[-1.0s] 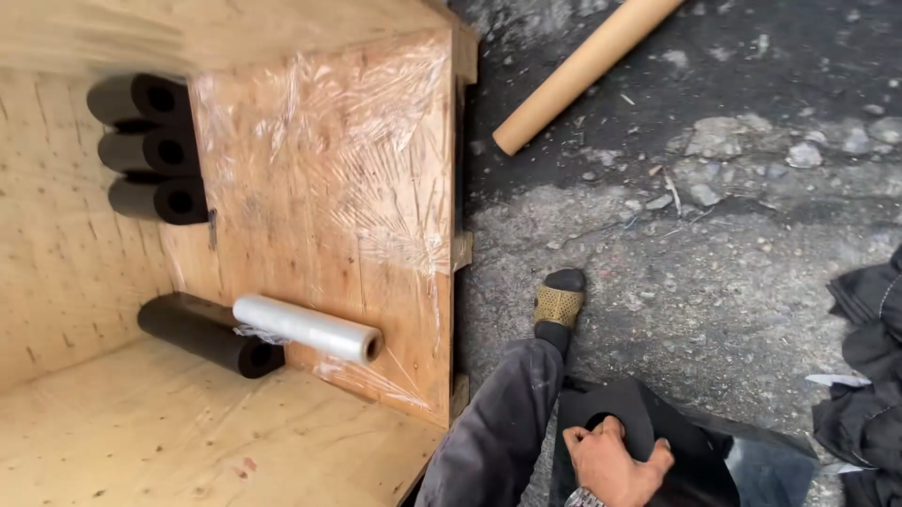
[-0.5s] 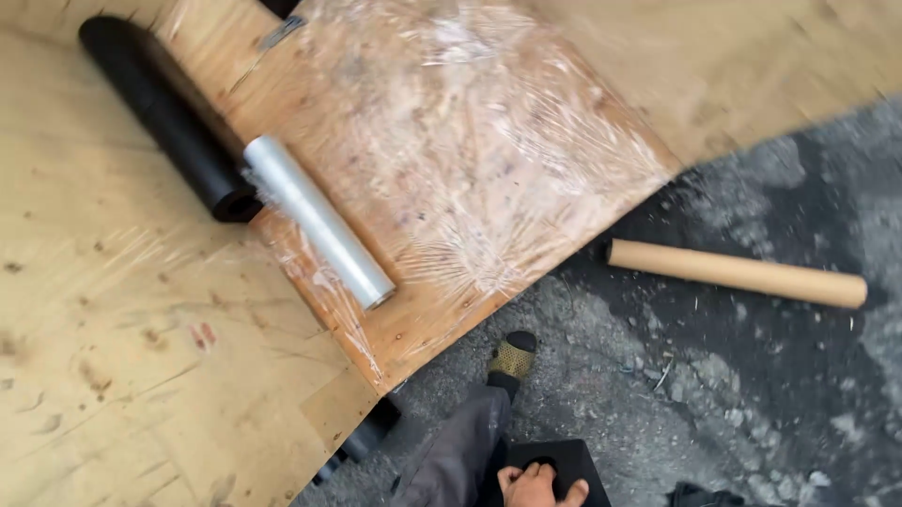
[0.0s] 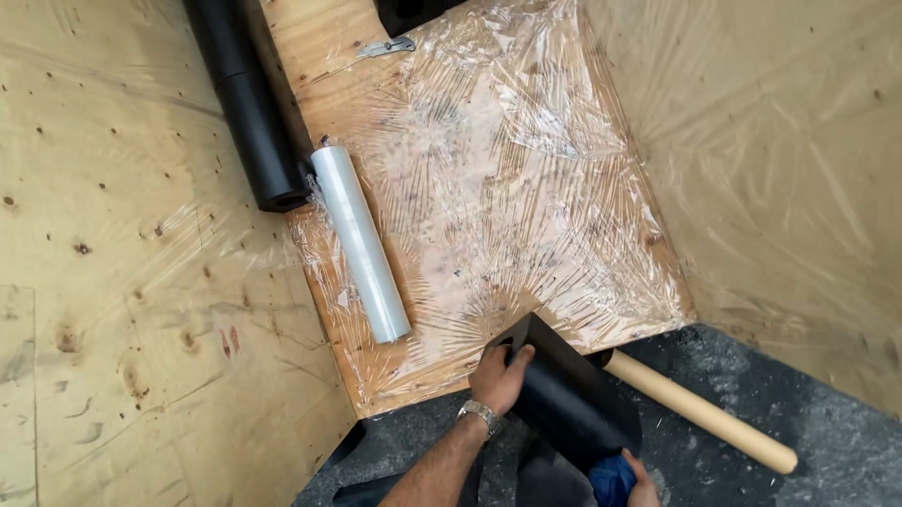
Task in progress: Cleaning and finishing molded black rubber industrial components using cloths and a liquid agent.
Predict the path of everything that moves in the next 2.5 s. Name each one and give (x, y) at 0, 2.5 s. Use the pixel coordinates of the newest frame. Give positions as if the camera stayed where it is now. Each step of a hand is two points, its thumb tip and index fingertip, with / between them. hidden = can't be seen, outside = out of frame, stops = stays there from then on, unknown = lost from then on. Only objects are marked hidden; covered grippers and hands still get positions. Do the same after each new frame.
blue cloth: (612, 480) outside
left hand: (530, 348)/(510, 349) outside/(532, 506)
right hand: (622, 477)/(609, 474) (525, 315)/(528, 312)

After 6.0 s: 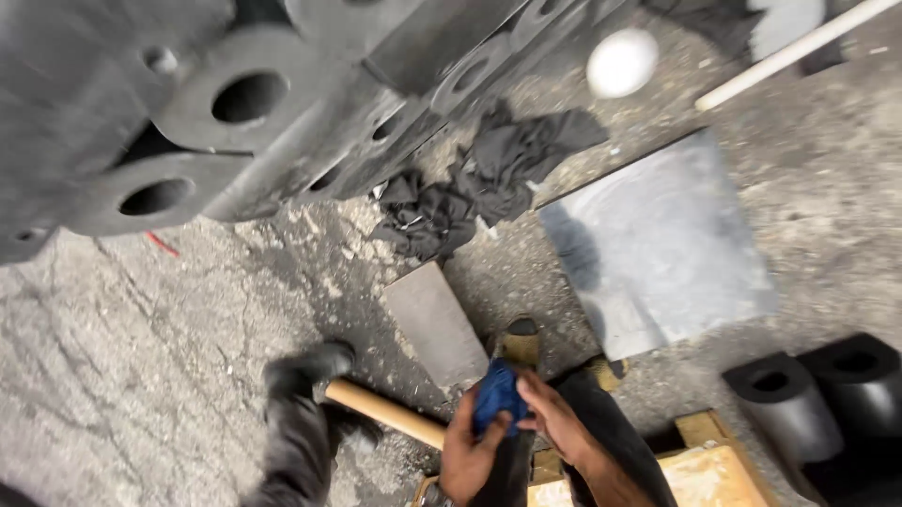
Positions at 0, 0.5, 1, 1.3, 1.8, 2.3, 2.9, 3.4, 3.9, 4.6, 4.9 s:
blue cloth: (499, 397) (592, 401) (582, 345) (603, 281) (591, 307) (577, 337) hidden hidden hidden (563, 398) (565, 393)
dark stitched rag bundle: (424, 218) (424, 218) (424, 218) (405, 207) (411, 181) (460, 173) hidden hidden hidden (549, 357) (563, 353)
dark stitched rag bundle: (521, 155) (521, 155) (521, 155) (521, 155) (521, 155) (521, 155) (472, 147) (554, 230) (639, 383) (684, 399) (684, 399)
grey square sheet: (658, 246) (658, 246) (658, 246) (658, 246) (658, 246) (658, 246) (658, 246) (658, 246) (658, 246) (586, 305) (599, 300)
right hand: (521, 378)/(506, 372) (608, 393)/(594, 385) (585, 338)/(600, 341) (603, 275)/(602, 278) unknown

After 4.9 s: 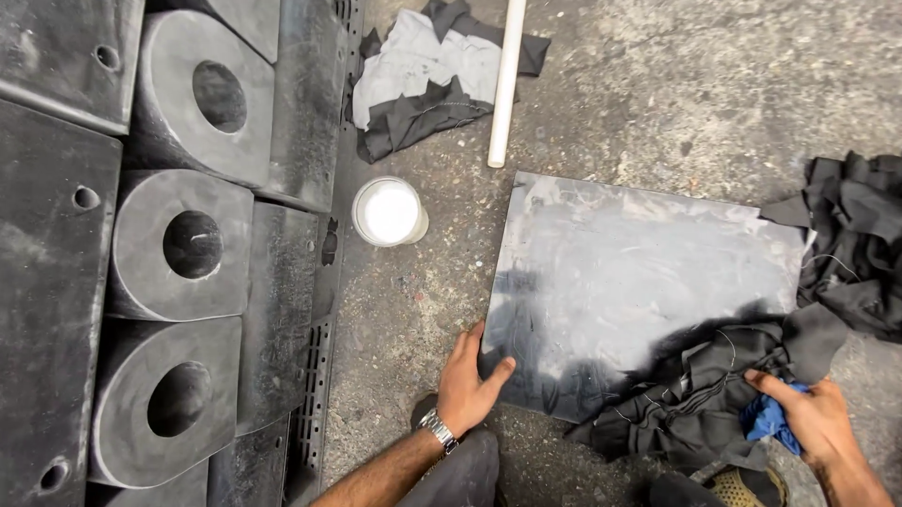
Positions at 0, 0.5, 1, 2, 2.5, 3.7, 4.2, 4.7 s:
blue cloth: (772, 417) (692, 407) outside (687, 413) (642, 488) (560, 459) (562, 454) (811, 303)
dark stitched rag bundle: (705, 390) (631, 381) (645, 460) (634, 379) (581, 401) (447, 450) stops
grey square sheet: (641, 303) (567, 297) (552, 302) (548, 296) stops
left hand: (509, 361)/(472, 325) (450, 349)/(418, 324) (534, 437)/(546, 400) unknown
right hand: (752, 377)/(754, 379) (677, 361)/(687, 356) (694, 446)/(707, 427) (676, 411)/(665, 370) (638, 441)/(625, 384) (580, 395)/(574, 373) (555, 422)/(555, 378) (787, 300)/(806, 289)

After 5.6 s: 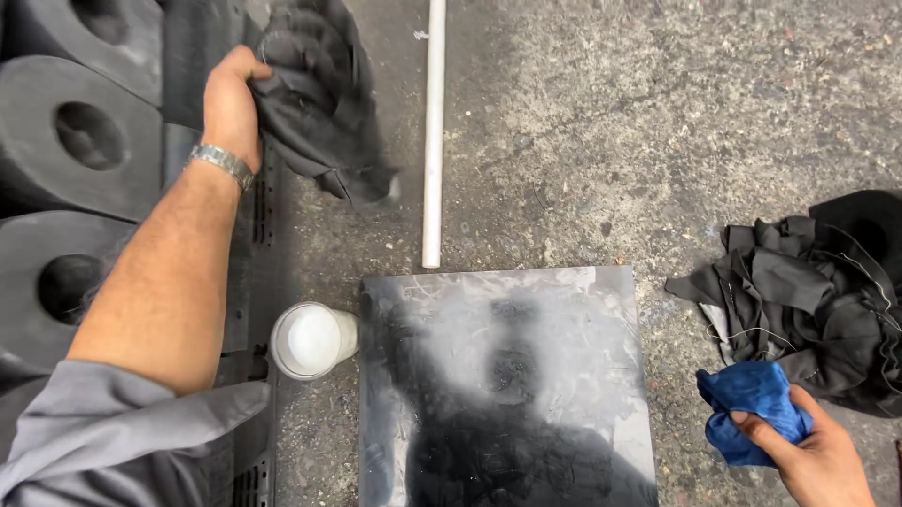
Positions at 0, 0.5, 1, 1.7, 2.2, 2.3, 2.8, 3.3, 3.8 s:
blue cloth: (751, 410) outside outside outside stops
dark stitched rag bundle: (789, 310) (789, 310) (789, 310) (789, 310) (811, 290) outside outside outside outside
light grey and black rag bundle: (321, 99) (383, 184) outside outside outside stops
left hand: (260, 61)/(277, 66) (353, 102)/(367, 107) outside outside outside outside outside outside outside
right hand: (741, 420)/(749, 396) outside/(707, 484) outside outside (897, 323)/outside outside outside outside outside

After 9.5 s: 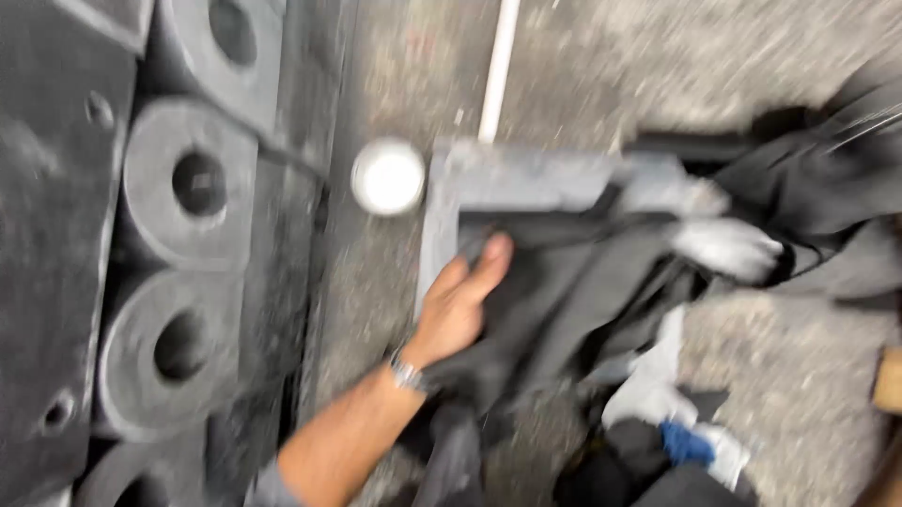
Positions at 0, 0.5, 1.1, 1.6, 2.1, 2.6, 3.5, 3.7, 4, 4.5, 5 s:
dark stitched rag bundle: hidden (483, 378) (327, 328) (370, 335) (601, 362) (671, 263) (582, 241) (581, 249) (593, 240) (562, 262) (648, 247)
dark stitched rag bundle: (705, 246) (635, 311) (569, 373) (425, 471) (357, 386) stops
left hand: (496, 255)/(511, 236) (463, 391)/(450, 349) (168, 389)/(184, 356) (225, 372)/(242, 326) (464, 324)/(462, 301) (492, 272)/(499, 263) (535, 251)/(522, 201) (555, 189)/(535, 180) (579, 200)/(555, 193) (529, 314)/(511, 272) (613, 271)/(600, 203)

